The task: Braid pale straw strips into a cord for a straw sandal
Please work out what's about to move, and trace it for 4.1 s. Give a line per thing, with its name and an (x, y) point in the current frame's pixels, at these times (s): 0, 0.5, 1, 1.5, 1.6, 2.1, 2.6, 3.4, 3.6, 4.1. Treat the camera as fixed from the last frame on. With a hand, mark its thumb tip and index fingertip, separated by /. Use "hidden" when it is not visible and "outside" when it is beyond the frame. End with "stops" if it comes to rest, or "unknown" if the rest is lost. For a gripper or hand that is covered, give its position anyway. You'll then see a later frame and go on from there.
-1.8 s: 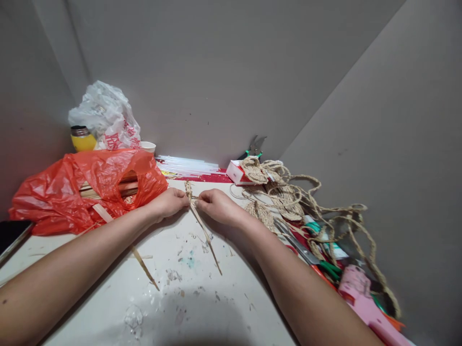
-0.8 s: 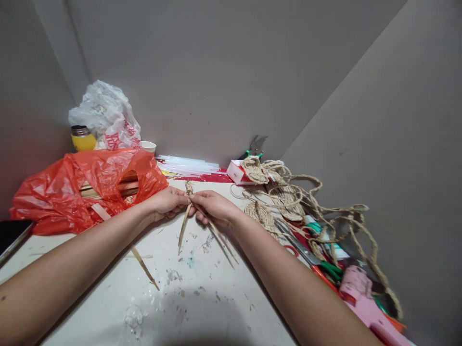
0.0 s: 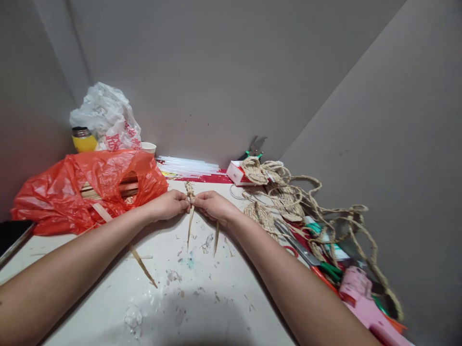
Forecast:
flat pale straw strip: (133, 250) (133, 250) (124, 250) (107, 257) (108, 261) (149, 249) (163, 237) (182, 222) (162, 245) (165, 247)
left hand: (190, 205)/(189, 212) (155, 184)/(138, 195) (104, 216)/(96, 220) (107, 211)/(100, 219) (108, 209)/(104, 213) (183, 198)/(179, 205) (182, 203)/(181, 208) (188, 197)/(182, 203) (186, 199)/(181, 201) (187, 203)/(183, 204)

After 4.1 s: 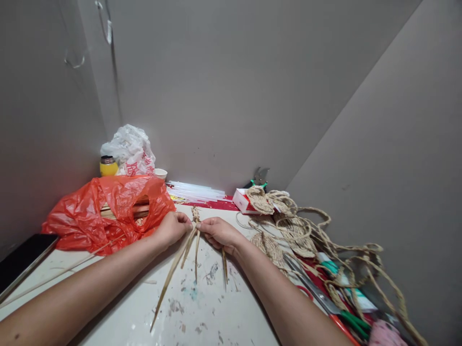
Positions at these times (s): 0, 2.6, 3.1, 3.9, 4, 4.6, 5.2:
flat pale straw strip: (171, 272) (191, 281) (188, 276) (173, 272) (172, 272) (162, 269) (167, 279)

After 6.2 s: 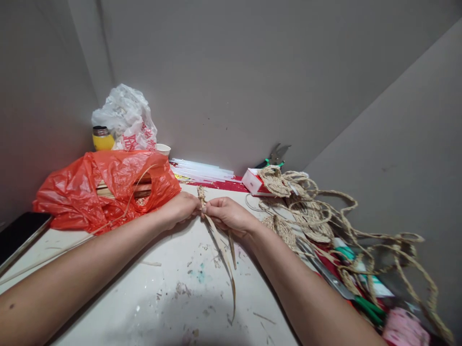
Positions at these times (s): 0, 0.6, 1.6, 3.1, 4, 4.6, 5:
flat pale straw strip: (226, 259) (229, 258) (226, 263) (222, 270) hidden hidden hidden
left hand: (201, 208)/(197, 212) (204, 210)/(197, 213) (204, 212)/(202, 218) (208, 212)/(196, 210) (200, 213)/(194, 220) (199, 215)/(195, 221) (204, 211)/(206, 219)
right hand: (202, 210)/(211, 215) (205, 214)/(211, 220) (214, 216)/(219, 224) (206, 202)/(205, 211) (203, 210)/(204, 218) (207, 209)/(209, 214) (204, 212)/(207, 218)

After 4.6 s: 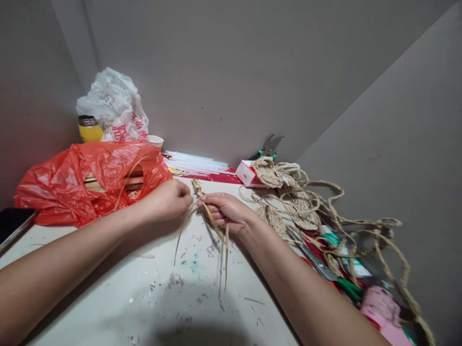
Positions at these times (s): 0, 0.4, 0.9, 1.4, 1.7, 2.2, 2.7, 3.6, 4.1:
left hand: (192, 207)/(188, 213) (198, 203)/(199, 211) (201, 203)/(195, 211) (199, 202)/(191, 211) (197, 203)/(187, 208) (201, 201)/(188, 206) (199, 205)/(192, 210) (196, 226)/(195, 228) (194, 199)/(192, 206)
right hand: (200, 201)/(202, 206) (197, 204)/(201, 210) (201, 209)/(200, 216) (196, 205)/(193, 214) (193, 212)/(191, 218) (195, 202)/(195, 219) (193, 200)/(196, 213) (192, 203)/(199, 213) (195, 205)/(200, 211)

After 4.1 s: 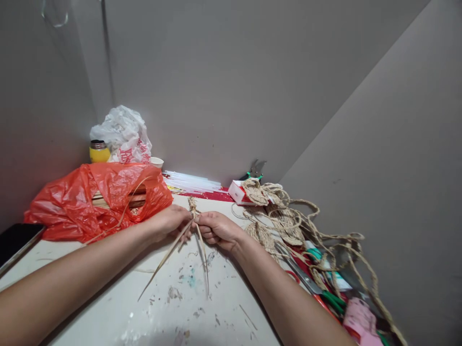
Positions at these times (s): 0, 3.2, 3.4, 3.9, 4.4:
thin pale straw strip: hidden (214, 209) (263, 263) (224, 277) (221, 280)
right hand: (194, 221)/(198, 226) (181, 183)/(196, 186) (207, 227)/(216, 228) (198, 231)/(206, 239) (201, 231)/(202, 234)

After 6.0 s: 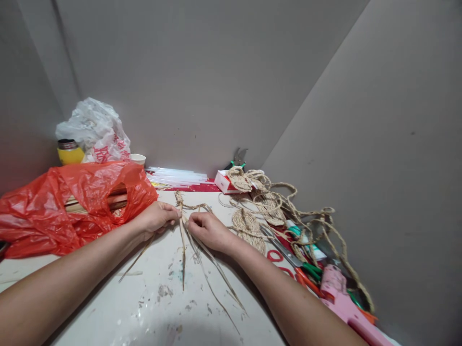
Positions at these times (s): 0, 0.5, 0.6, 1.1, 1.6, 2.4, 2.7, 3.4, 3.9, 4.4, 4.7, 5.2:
thin pale straw strip: (207, 279) (205, 281) (204, 281) (201, 282) (173, 279) (152, 271) (149, 267) (147, 243) hidden hidden hidden hidden
left hand: (186, 214)/(178, 220) (183, 215)/(177, 221) (183, 215)/(177, 221) (183, 217)/(182, 222) (180, 215)/(178, 215) (181, 214)/(176, 212) (180, 214)/(177, 212) (177, 217)/(176, 215) (182, 218)/(182, 220) (184, 228)/(184, 227) (176, 212)/(176, 217) (180, 221)/(180, 226)
right hand: (188, 223)/(196, 232) (184, 229)/(186, 231) (184, 230)/(189, 235) (182, 224)/(186, 235) (173, 220)/(176, 231) (176, 210)/(180, 225) (178, 212)/(187, 222) (175, 220)/(183, 228) (178, 219)/(181, 226) (178, 221)/(188, 225) (178, 219)/(179, 226) (177, 221)/(183, 229)

